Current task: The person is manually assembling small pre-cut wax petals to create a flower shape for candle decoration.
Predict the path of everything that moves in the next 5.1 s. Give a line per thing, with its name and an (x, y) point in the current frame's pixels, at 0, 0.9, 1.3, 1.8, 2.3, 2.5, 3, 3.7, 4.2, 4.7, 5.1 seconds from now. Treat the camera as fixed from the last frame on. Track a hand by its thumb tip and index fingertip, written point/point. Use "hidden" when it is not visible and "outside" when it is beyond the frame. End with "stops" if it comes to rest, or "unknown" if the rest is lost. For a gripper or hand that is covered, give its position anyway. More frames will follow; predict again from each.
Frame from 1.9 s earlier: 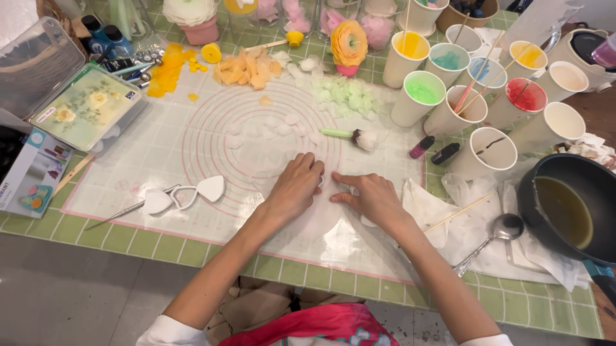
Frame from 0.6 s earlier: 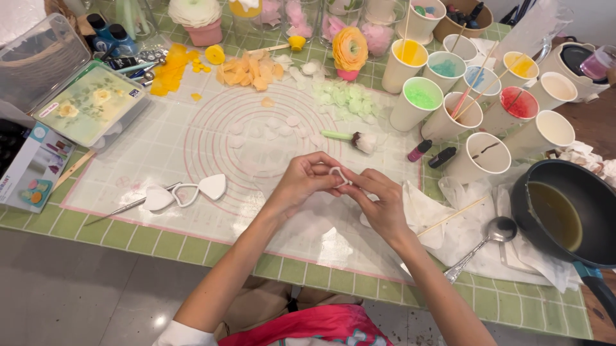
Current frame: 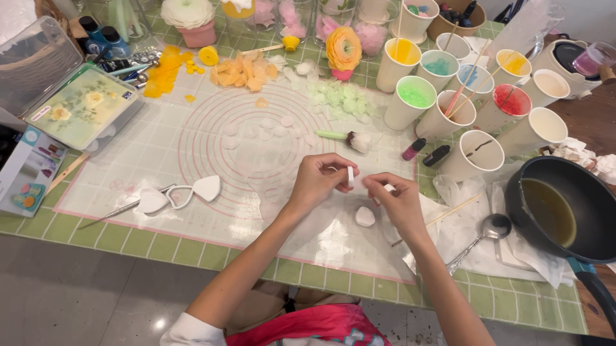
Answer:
small white petal-shaped outline cutter: (350, 176) (363, 191) stops
small white petal mold half, concave: (389, 187) (376, 181) (363, 180) (365, 181) (396, 174) (405, 173) (384, 178) (386, 182) (382, 183) (373, 175) (396, 177)
small white petal mold half, flat-backed: (365, 216) (365, 216) (365, 216) (365, 216) (365, 216) (369, 214) (389, 173) (386, 178) (382, 180) (368, 178) (374, 224)
thin translucent white wax petal: (359, 181) (369, 169) (362, 178) (364, 178) (398, 172) (408, 171) hidden hidden hidden hidden (397, 177)
left hand: (351, 171)/(356, 170) (360, 164)/(360, 162) (361, 171)/(360, 171) (365, 176)/(358, 173) (369, 180)/(367, 177) (359, 228)/(376, 211) (387, 189)/(391, 153) (390, 187)/(390, 173) (375, 177)/(380, 170) (364, 169)/(370, 161) (370, 217)/(369, 214)
right hand: (367, 185)/(362, 183) (394, 164)/(369, 166) (376, 174)/(358, 167) (379, 172)/(358, 167) (406, 173)/(392, 162) (417, 172)/(403, 160) (404, 173)/(382, 164) (386, 185)/(383, 170) (379, 183)/(379, 171) (377, 181)/(370, 163) (406, 180)/(396, 164)

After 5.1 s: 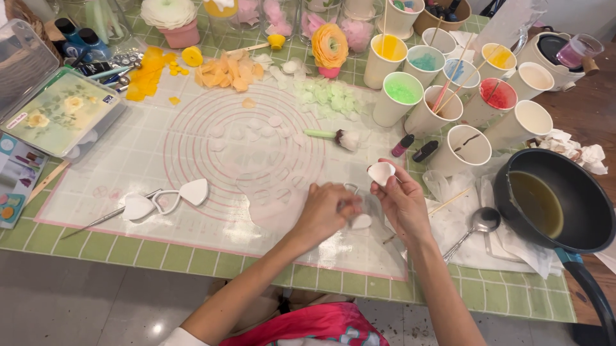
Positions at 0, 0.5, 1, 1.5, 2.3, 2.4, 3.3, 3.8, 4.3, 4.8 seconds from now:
small white petal-shaped outline cutter: (350, 188) (350, 188) (350, 188) (348, 187) (318, 186) (317, 186) (317, 189) stops
small white petal mold half, concave: (381, 173) (379, 180) (389, 168) (395, 167) (353, 184) (351, 186) (341, 191) (340, 189) (350, 194) (350, 196)
small white petal mold half, flat-backed: (361, 221) (378, 212) stops
thin translucent white wax petal: (381, 173) (375, 182) (296, 120) (294, 127) stops
left hand: (357, 214)/(356, 211) (369, 186)/(369, 182) (292, 123)/(297, 117) (349, 197)/(347, 181) (320, 198)/(315, 179) (320, 197)/(313, 180) (315, 197)/(315, 186) (312, 195)/(314, 182) (315, 197)/(319, 183) (314, 201)/(316, 186)
right hand: (392, 176)/(381, 160) (384, 183)/(376, 170) (399, 171)/(390, 161) (410, 167)/(397, 157) (358, 185)/(346, 177) (353, 188)/(343, 186) (322, 198)/(321, 190) (325, 197)/(324, 188) (328, 215)/(330, 180) (329, 214)/(331, 179)

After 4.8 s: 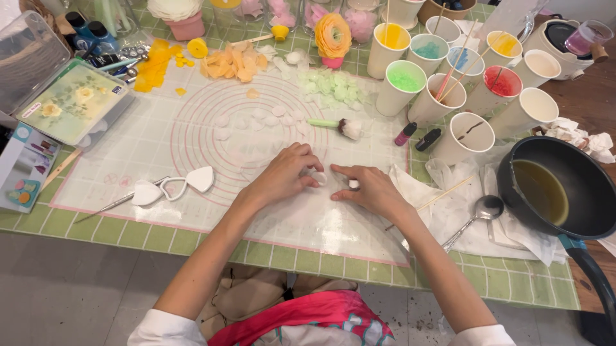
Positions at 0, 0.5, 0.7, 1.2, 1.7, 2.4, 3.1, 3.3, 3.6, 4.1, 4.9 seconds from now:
small white petal-shaped outline cutter: (319, 178) (318, 178) (320, 178) (321, 179) (319, 180) (311, 154) (341, 163) (345, 168) (341, 176) (342, 160) (348, 179)
small white petal mold half, concave: (353, 184) (344, 183) (344, 183) (342, 187) (344, 187) (339, 184) (372, 180) (373, 183) (368, 187) (389, 175) (393, 175)
thin translucent white wax petal: hidden hidden hidden hidden (319, 180) (310, 155) (341, 165) (346, 170) (350, 170) (356, 171) (364, 157)
left hand: (317, 189)/(319, 174) (317, 191)/(319, 180) (316, 188)/(317, 179) (319, 189)/(318, 184) (320, 183)/(321, 180) (313, 151)/(317, 154) (338, 163)/(341, 157) (343, 169)/(343, 166) (340, 173)/(345, 170) (344, 156)/(348, 153) (355, 150)/(365, 148)
right hand: (332, 202)/(334, 167) (326, 189)/(327, 182) (326, 188)/(328, 183) (326, 187)/(325, 183) (323, 194)/(329, 183) (321, 194)/(329, 191) (345, 178)/(346, 147) (347, 182)/(344, 152) (341, 190)/(338, 160) (365, 172)/(360, 173) (373, 166)/(366, 168)

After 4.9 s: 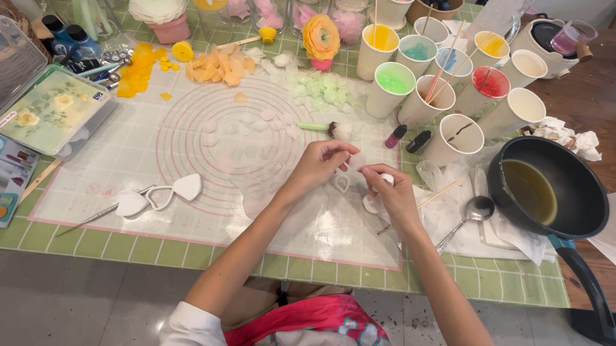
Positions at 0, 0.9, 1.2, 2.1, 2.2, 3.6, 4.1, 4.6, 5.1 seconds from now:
small white petal mold half, concave: (386, 180) (360, 178) (357, 177) (375, 174) (397, 169) (366, 178) (364, 182) (369, 174) (382, 182)
small white petal mold half, flat-backed: (371, 204) (371, 204) (371, 204) (371, 204) (371, 204) (361, 176) (362, 177) (366, 170) (358, 184)
thin translucent white wax petal: (356, 161) (358, 176) (355, 176) (374, 173) (397, 167) hidden hidden hidden (380, 181)
left hand: (347, 155)/(357, 153) (357, 173)/(351, 170) (353, 168)/(348, 168) (371, 163)/(364, 159) (368, 181)/(369, 172) (355, 173)/(364, 167) (368, 181)/(372, 169) (372, 172)/(374, 163) (359, 174)/(355, 174)
right hand: (366, 171)/(359, 173) (375, 167)/(360, 165) (370, 169)/(355, 164) (389, 169)/(374, 161) (412, 166)/(398, 157) (370, 174)/(358, 166) (365, 184)/(363, 172) (377, 173)/(369, 161) (389, 182)/(378, 171)

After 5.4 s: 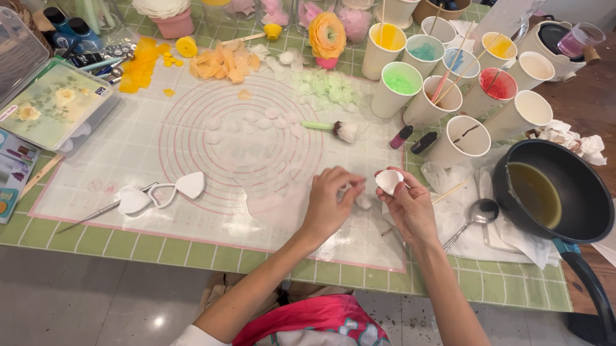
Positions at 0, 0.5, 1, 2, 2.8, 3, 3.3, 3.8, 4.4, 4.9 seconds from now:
small white petal-shaped outline cutter: (344, 189) (344, 189) (344, 189) (300, 147) (309, 166) (307, 165) (307, 166) (309, 163) (306, 156) (313, 161)
small white petal mold half, concave: (389, 181) (379, 181) (380, 169) (385, 176) (338, 167) (335, 169) (334, 169) hidden hidden hidden
thin translucent white wax petal: (389, 180) (374, 182) (225, 113) (227, 120) stops
left hand: (361, 189)/(363, 182) (368, 185)/(366, 179) (224, 112)/(222, 107) (309, 153)/(305, 136) (301, 172)/(303, 156) (302, 172)/(303, 160) (301, 171)/(304, 160) (304, 172)/(305, 162) (303, 160)/(300, 161) (308, 175)/(311, 163)
right hand: (401, 181)/(387, 169) (385, 182)/(377, 170) (395, 170)/(385, 155) (401, 161)/(381, 163) (321, 172)/(317, 157) (316, 174)/(315, 159) (311, 174)/(314, 160) (310, 175)/(315, 164) (308, 172)/(314, 163) (324, 180)/(322, 163)

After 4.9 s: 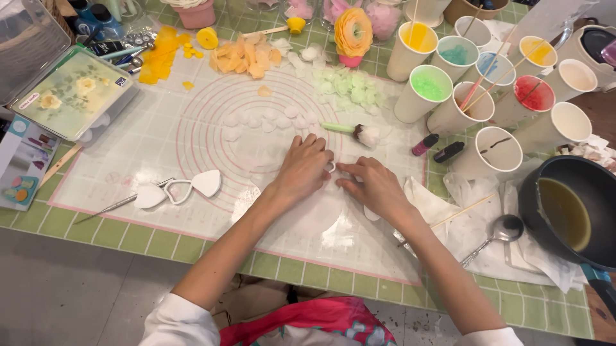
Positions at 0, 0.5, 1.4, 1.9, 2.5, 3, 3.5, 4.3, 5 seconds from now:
small white petal-shaped outline cutter: (331, 166) (334, 172) (336, 169) (329, 173) (337, 153) (346, 174) (348, 172) (359, 176) (359, 176)
small white petal mold half, concave: hidden hidden (354, 171) (351, 172) (374, 178) (385, 190) (393, 187) (386, 181) (385, 181)
thin translucent white wax petal: hidden hidden hidden (329, 173) (337, 152) (347, 172) (359, 176) (385, 179) (383, 180)
left hand: (325, 179)/(328, 167) (330, 182)/(334, 166) (330, 180)/(341, 156) (333, 175)/(329, 167) (330, 152)/(338, 138) (348, 169)/(349, 163) (353, 163)/(354, 163) (379, 176)/(376, 175) (384, 181)/(375, 176)
right hand: (341, 186)/(340, 168) (342, 188)/(341, 171) (337, 178)/(335, 166) (334, 178)/(336, 170) (342, 173)/(348, 142) (353, 182)/(353, 160) (369, 180)/(365, 179) (402, 176)/(377, 166) (401, 175)/(378, 172)

